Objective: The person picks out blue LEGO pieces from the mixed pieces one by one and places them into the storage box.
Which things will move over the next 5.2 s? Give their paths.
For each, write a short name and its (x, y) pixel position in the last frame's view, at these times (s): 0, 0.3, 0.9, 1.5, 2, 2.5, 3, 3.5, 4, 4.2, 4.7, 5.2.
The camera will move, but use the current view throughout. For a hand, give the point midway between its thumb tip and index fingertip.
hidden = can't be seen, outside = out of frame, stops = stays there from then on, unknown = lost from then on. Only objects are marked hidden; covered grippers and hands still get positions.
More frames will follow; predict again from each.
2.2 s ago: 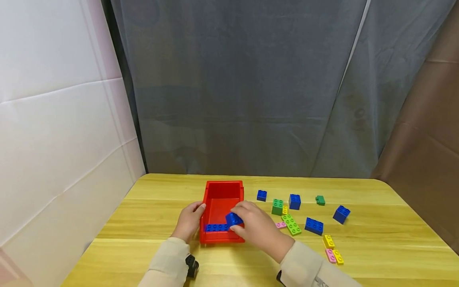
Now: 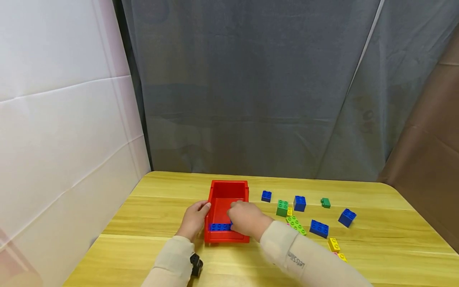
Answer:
right hand: (221, 224) (221, 225) (222, 226) (225, 230) (225, 229) (223, 227) (224, 214) (240, 203) (264, 198) (273, 197) (293, 197) (309, 198)

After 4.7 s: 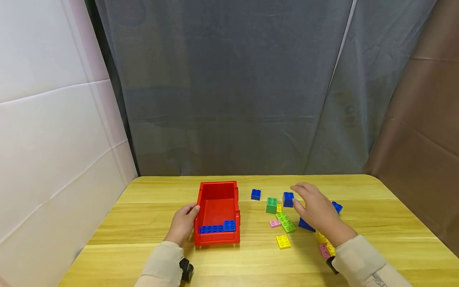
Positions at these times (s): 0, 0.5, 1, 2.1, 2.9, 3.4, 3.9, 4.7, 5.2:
tall blue square LEGO brick: (336, 208) (336, 208) (336, 208) (336, 208) (333, 209) (332, 210) (333, 210) (331, 209) (323, 203)
right hand: (281, 194) (296, 194) (308, 196) (317, 204) (319, 207) (321, 206) (322, 206) (320, 204) (312, 199)

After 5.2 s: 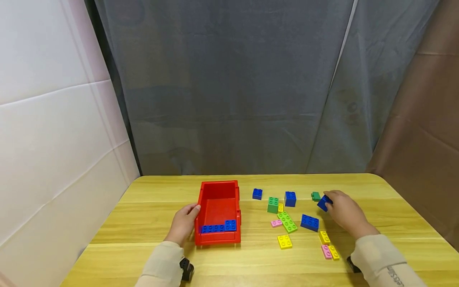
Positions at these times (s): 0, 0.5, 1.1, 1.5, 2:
tall blue square LEGO brick: (325, 203) (313, 200) (298, 199) (284, 199) hidden
right hand: (313, 199) (301, 197) (286, 197) (272, 196) unknown

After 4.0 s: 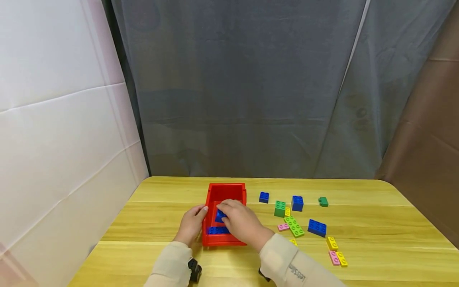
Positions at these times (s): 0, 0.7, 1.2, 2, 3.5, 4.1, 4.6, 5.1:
tall blue square LEGO brick: (221, 215) (217, 219) stops
right hand: (210, 212) (206, 214) (204, 216) (203, 218) (202, 219) (203, 216) (208, 211) (217, 203)

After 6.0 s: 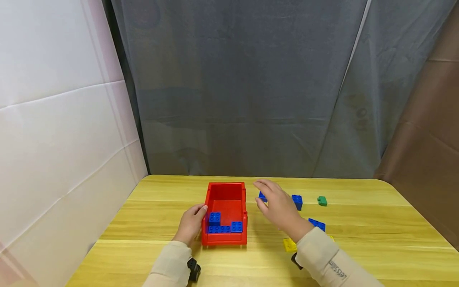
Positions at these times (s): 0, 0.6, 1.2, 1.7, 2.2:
right hand: (244, 191) (267, 188) (279, 187) (283, 189) unknown

